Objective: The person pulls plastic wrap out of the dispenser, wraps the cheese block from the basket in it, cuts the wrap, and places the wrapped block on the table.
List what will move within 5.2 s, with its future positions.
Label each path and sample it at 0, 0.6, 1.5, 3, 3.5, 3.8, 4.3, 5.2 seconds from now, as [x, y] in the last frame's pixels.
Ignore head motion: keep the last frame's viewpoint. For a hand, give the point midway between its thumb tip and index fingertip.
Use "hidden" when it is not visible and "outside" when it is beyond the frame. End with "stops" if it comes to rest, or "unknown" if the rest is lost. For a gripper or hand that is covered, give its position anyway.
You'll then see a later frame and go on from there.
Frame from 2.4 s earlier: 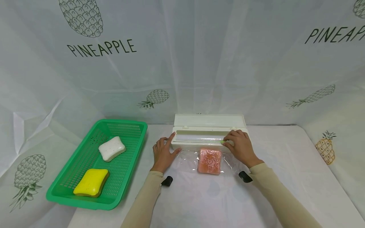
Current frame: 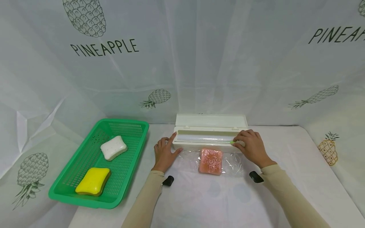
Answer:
green slide cutter: [233, 142] [235, 143] [244, 143] [249, 144] hidden hidden hidden [249, 142]
left hand: [179, 142] [179, 142] [179, 142] [179, 142] [181, 144] [184, 152] [185, 154] [182, 162]
right hand: [236, 145] [239, 145] [249, 146] [254, 146] [242, 148] [241, 147] [241, 150] [244, 163]

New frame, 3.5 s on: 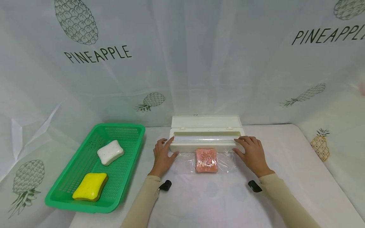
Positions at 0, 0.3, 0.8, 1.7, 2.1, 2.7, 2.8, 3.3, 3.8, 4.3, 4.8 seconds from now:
pink cheese block: [206, 160] [206, 160] [206, 160] [206, 160] [206, 160] [206, 160] [207, 160] [205, 161] [204, 167] stops
clear plastic wrap sheet: [206, 161] [206, 161] [205, 162] [206, 163] [206, 161] [206, 161] [206, 161] [205, 162] [204, 167] [204, 169] [208, 176]
left hand: [176, 146] [180, 153] [180, 155] [178, 163] [178, 164] [192, 159] [199, 162] [203, 164] [202, 169] [201, 170] [197, 171]
right hand: [237, 147] [235, 146] [235, 149] [238, 161] [240, 164] [224, 160] [219, 162] [212, 164] [210, 172] [208, 177] [220, 174]

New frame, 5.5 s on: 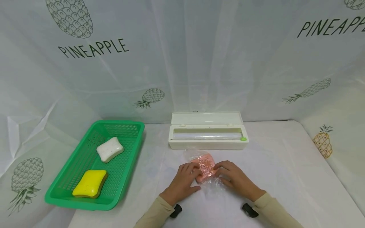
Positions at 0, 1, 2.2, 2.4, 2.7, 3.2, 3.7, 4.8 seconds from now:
pink cheese block: [204, 168] [205, 170] [204, 172] [203, 172] [204, 172] [204, 173] [204, 173] [205, 178]
right hand: [220, 180] [220, 180] [213, 173] [211, 176] [209, 183] [211, 182] [210, 182] [210, 188]

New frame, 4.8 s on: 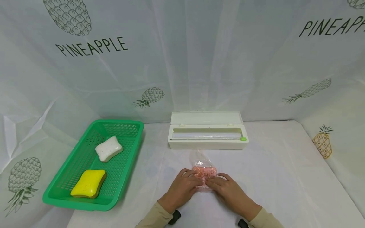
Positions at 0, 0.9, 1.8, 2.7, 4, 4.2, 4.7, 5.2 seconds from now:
left hand: [202, 190] [204, 187] [196, 163] [196, 162] [200, 183] [201, 185] stops
right hand: [210, 189] [210, 187] [208, 160] unknown

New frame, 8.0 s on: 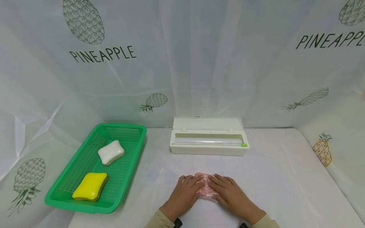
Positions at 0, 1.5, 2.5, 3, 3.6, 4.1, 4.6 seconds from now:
left hand: [203, 193] [204, 191] [194, 180] [195, 181] [200, 183] stops
right hand: [212, 192] [220, 187] [210, 177] [209, 179] [209, 181] [209, 181] [210, 186]

